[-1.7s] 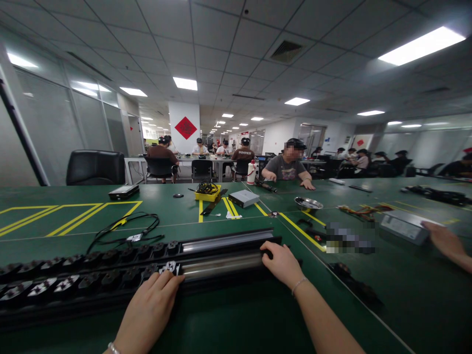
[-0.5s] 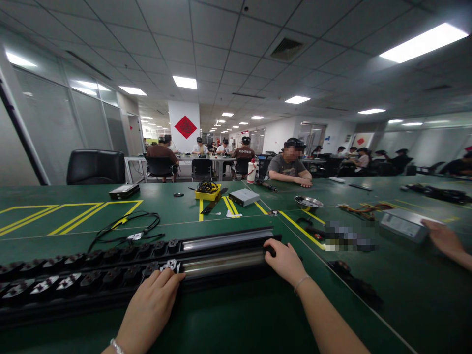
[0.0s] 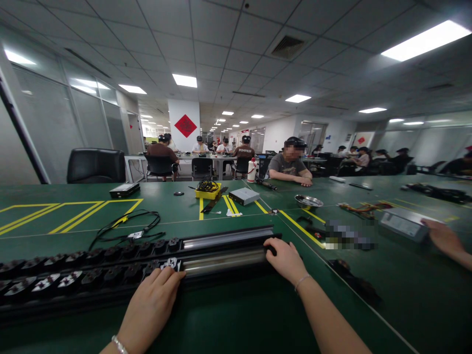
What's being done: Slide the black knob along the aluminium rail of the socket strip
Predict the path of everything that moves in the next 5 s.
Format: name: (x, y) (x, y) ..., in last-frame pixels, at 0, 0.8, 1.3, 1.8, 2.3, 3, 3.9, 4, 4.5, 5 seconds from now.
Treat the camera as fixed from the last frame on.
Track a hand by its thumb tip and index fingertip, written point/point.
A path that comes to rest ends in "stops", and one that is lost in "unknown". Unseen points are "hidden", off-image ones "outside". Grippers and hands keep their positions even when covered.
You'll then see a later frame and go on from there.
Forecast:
black socket knob: (271, 250) (272, 248) (275, 248) (276, 247) (276, 247) (278, 246) (282, 247) stops
right hand: (270, 251)/(264, 248) (272, 251)/(268, 243) (273, 250)/(271, 246) (274, 250)/(271, 244) (275, 250)/(272, 245) (277, 250)/(273, 245) (278, 249)/(277, 245) (278, 249)/(278, 244) stops

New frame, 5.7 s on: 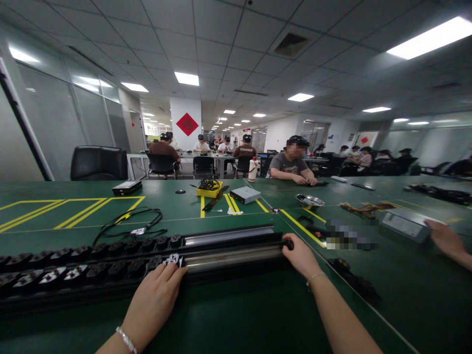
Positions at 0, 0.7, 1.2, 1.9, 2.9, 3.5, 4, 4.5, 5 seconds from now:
black socket knob: (288, 244) (290, 243) (292, 243) (292, 244) (295, 244) (297, 244) (300, 243) (298, 244) (311, 245)
right hand: (286, 247)/(283, 240) (286, 247)/(283, 240) (286, 247)/(287, 240) (287, 247)/(287, 242) (290, 246)/(288, 241) (292, 245)/(292, 240) (293, 244)/(296, 241) (297, 244)/(299, 240) (312, 246)/(315, 241)

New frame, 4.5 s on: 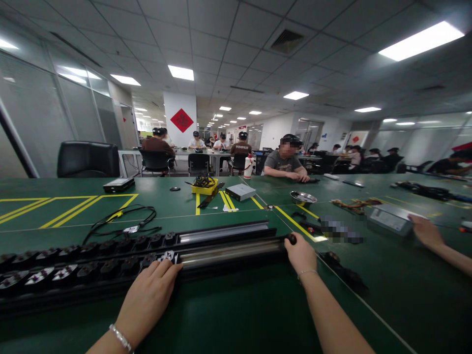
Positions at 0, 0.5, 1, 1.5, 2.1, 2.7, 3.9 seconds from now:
black socket knob: (291, 239) (304, 240) (336, 249) hidden hidden hidden hidden
right hand: (290, 240)/(292, 236) (305, 241)/(308, 236) (339, 248)/(344, 244) (340, 249)/(346, 254) (250, 243)/(248, 228) (226, 258)/(224, 243) (226, 258)/(225, 244)

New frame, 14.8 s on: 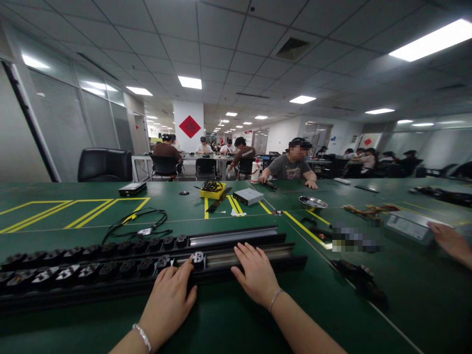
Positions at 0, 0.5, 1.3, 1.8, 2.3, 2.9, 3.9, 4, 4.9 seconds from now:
left hand: (191, 284)/(194, 261) (192, 285)/(195, 261) (193, 287)/(197, 264) (193, 289)/(196, 269) (192, 290)/(196, 267) stops

